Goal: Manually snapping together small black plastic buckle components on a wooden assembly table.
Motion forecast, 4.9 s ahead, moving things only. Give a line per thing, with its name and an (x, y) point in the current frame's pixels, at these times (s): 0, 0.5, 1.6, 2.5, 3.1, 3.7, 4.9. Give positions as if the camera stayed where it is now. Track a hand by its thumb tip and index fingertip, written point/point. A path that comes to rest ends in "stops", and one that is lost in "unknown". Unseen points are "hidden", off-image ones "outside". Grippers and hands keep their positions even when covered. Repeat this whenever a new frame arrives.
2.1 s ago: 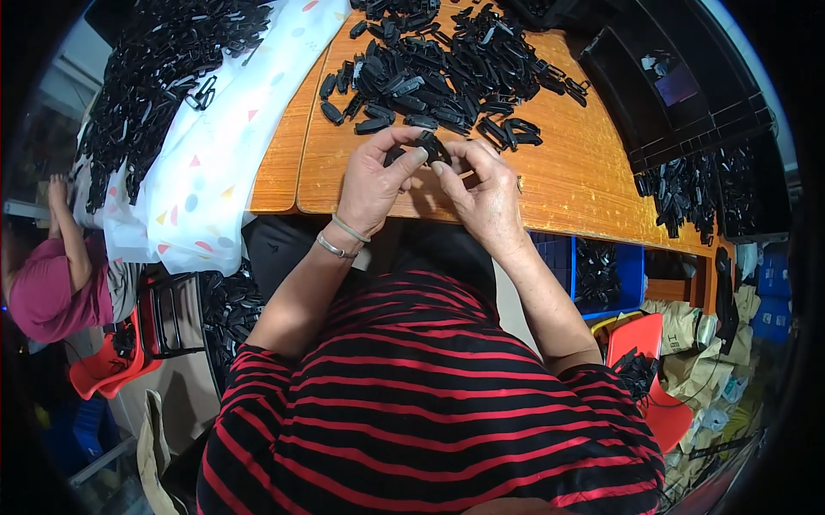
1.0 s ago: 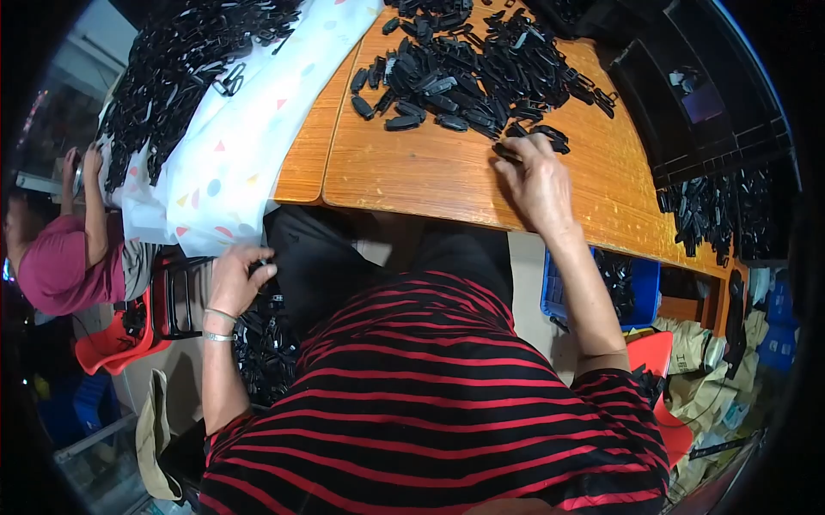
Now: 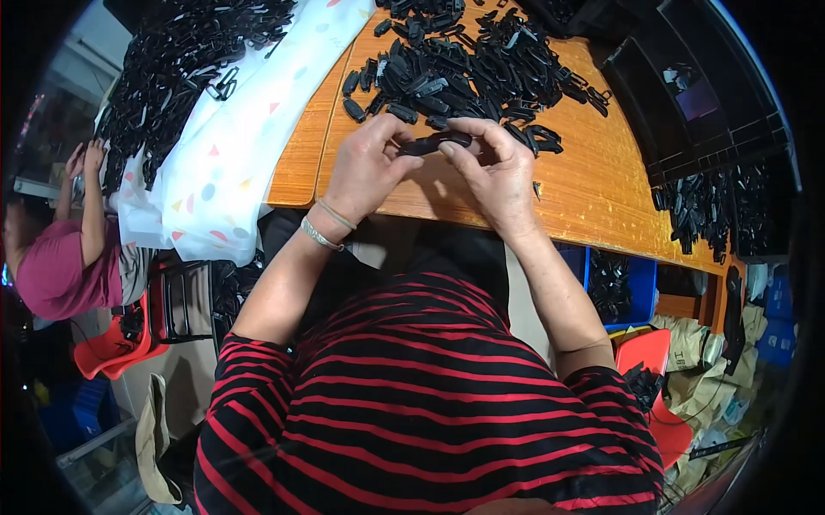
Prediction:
black plastic buckle body: (416, 147) (411, 150) (415, 178) (452, 208) hidden hidden hidden
black plastic buckle loop: (451, 139) (429, 162) hidden hidden hidden hidden hidden
black plastic buckle body: (402, 113) (402, 113) (402, 113) (402, 113) (404, 113) (396, 121) (422, 136)
black plastic buckle loop: hidden hidden hidden hidden (512, 135) (490, 144) (439, 145)
left hand: (413, 160)/(407, 138) (407, 156)/(411, 138) (418, 178)/(429, 167) (451, 208)/(455, 197) (399, 118)/(403, 118) (398, 120)/(393, 108) (424, 148)/(426, 131)
right hand: (446, 149)/(452, 128) (430, 172)/(432, 154) (408, 199)/(420, 163) (420, 216)/(429, 166) (513, 147)/(519, 134) (480, 157)/(486, 139) (437, 159)/(442, 140)

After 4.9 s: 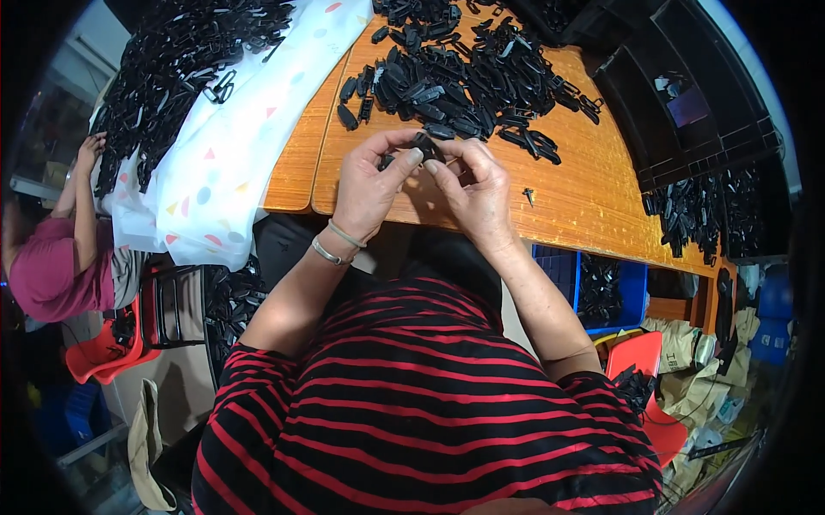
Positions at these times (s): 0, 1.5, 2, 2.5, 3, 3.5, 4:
black plastic buckle body: (347, 117) (344, 121) (386, 148) (396, 145) (405, 151) (410, 186) (262, 262)
black plastic buckle loop: hidden (496, 155) (406, 146) (412, 153) (418, 160) hidden hidden
left hand: (419, 155)/(421, 138) (337, 126)/(341, 108) (390, 156)/(384, 157) (397, 158)/(396, 138) (406, 169)/(404, 147) (406, 179)/(416, 184) (255, 255)/(259, 260)
right hand: (431, 166)/(436, 147) (494, 165)/(509, 164) (412, 160)/(415, 138) (412, 166)/(415, 145) (419, 170)/(423, 153) (398, 209)/(410, 167) (444, 189)/(448, 167)

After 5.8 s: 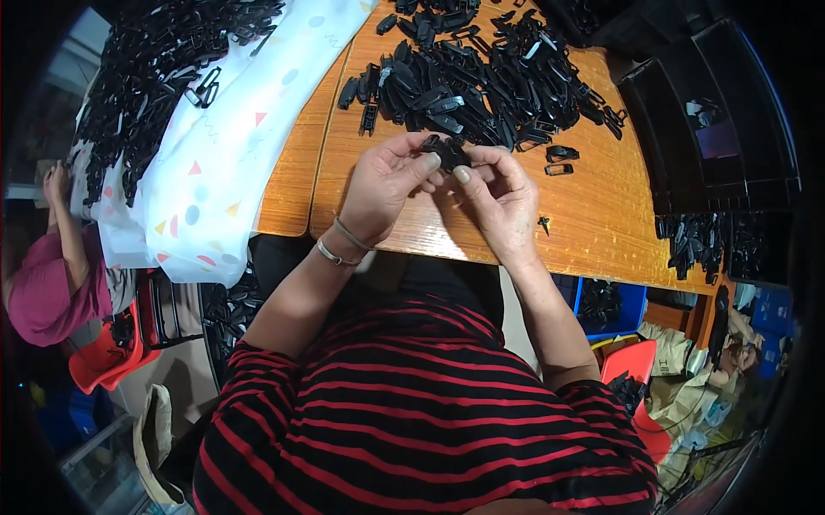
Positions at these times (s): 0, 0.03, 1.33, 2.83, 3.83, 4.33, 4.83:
black plastic buckle body: (436, 149) (436, 149) (418, 218) hidden hidden hidden hidden
black plastic buckle body: hidden hidden (484, 181) (473, 183) (474, 170) (459, 185) hidden
black plastic buckle loop: hidden hidden hidden (483, 197) (492, 178) (467, 192) hidden
left hand: (434, 162)/(441, 141) (434, 162)/(442, 141) (418, 214)/(427, 212) (473, 191)/(479, 178) (472, 182)/(478, 162) (460, 194)/(469, 175) (380, 210)/(393, 225)
right hand: (459, 171)/(462, 153) (459, 170)/(462, 151) (405, 235)/(416, 183) (495, 186)/(490, 176) (488, 190)/(500, 182) (464, 203)/(483, 182) (406, 241)/(417, 207)

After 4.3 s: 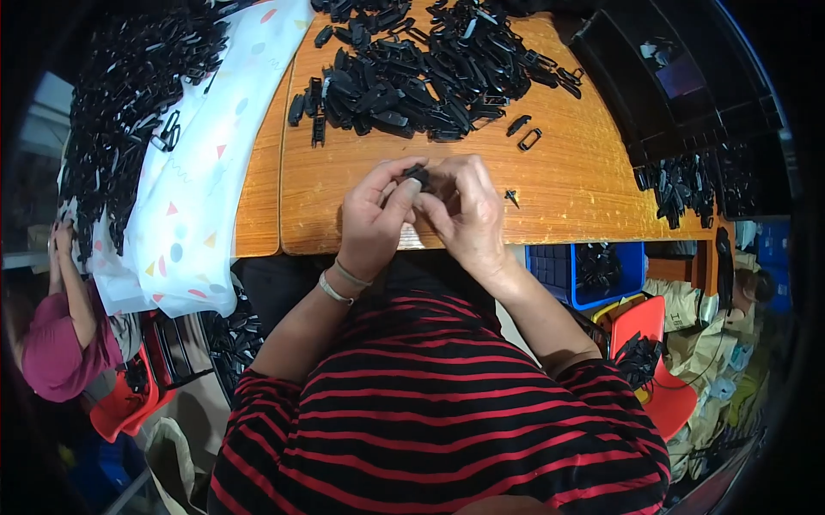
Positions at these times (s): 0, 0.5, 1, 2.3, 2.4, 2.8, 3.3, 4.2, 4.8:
black plastic buckle body: hidden hidden hidden (405, 141) (399, 145) (393, 144) (389, 154) hidden hidden
black plastic buckle loop: (530, 139) (530, 139) (533, 135) (418, 144) (413, 146) (408, 150) (400, 163) hidden hidden
left hand: (417, 184)/(424, 164) (342, 216)/(358, 228) (293, 227)/(290, 213) (408, 162)/(411, 141) (404, 165)/(405, 142) (390, 158)/(390, 135) (387, 168)/(389, 140) (263, 283)/(267, 285) (402, 187)/(412, 169)
right hand: (425, 193)/(437, 168) (375, 241)/(380, 205) (518, 136)/(537, 130) (418, 152)/(420, 136) (416, 155)/(416, 138) (417, 158)/(416, 137) (408, 174)/(407, 149) (357, 257)/(349, 228) (508, 129)/(508, 120)

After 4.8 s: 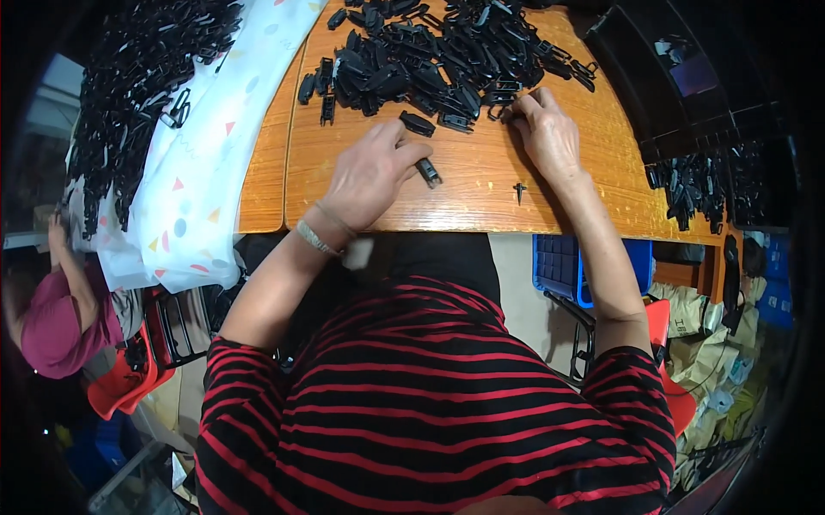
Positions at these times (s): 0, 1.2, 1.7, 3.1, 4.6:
black plastic buckle body: (428, 171) (404, 138) (403, 155) hidden hidden
black plastic buckle loop: (511, 115) (416, 147) (411, 161) hidden hidden
black plastic buckle loop: hidden hidden (490, 108) (499, 115) (453, 163)
left hand: (410, 169)/(420, 151) (402, 151)/(406, 126) (413, 167)/(410, 130) (268, 252)/(269, 240) (414, 145)/(407, 125)
right hand: (518, 117)/(518, 109) (432, 157)/(431, 132) (422, 171)/(424, 148) (509, 118)/(504, 109) (463, 164)/(462, 148)

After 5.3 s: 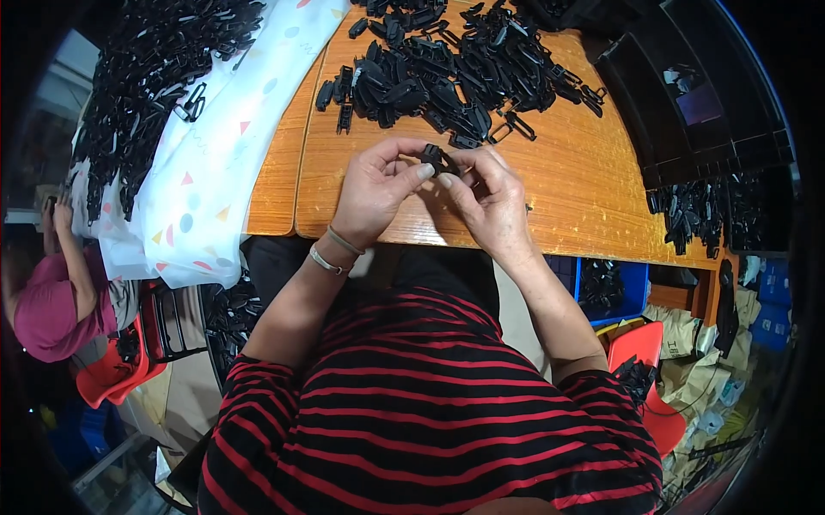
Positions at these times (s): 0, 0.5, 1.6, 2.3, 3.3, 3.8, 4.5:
black plastic buckle body: (431, 156) (413, 192) hidden hidden hidden hidden hidden
black plastic buckle body: (464, 142) (464, 142) (469, 137) (445, 162) (452, 154) (446, 162) hidden
black plastic buckle loop: (499, 133) (499, 133) (497, 139) (464, 155) (473, 156) (459, 169) hidden
left hand: (428, 166)/(432, 147) (403, 173)/(423, 183) (469, 150)/(467, 143) (446, 155)/(449, 150) (449, 163)/(452, 143) (447, 174)/(453, 152) (279, 267)/(277, 262)
right hand: (445, 176)/(450, 160) (401, 209)/(419, 171) (504, 147)/(499, 132) (464, 176)/(474, 166) (475, 170)/(479, 148) (456, 184)/(466, 166) (428, 200)/(431, 171)

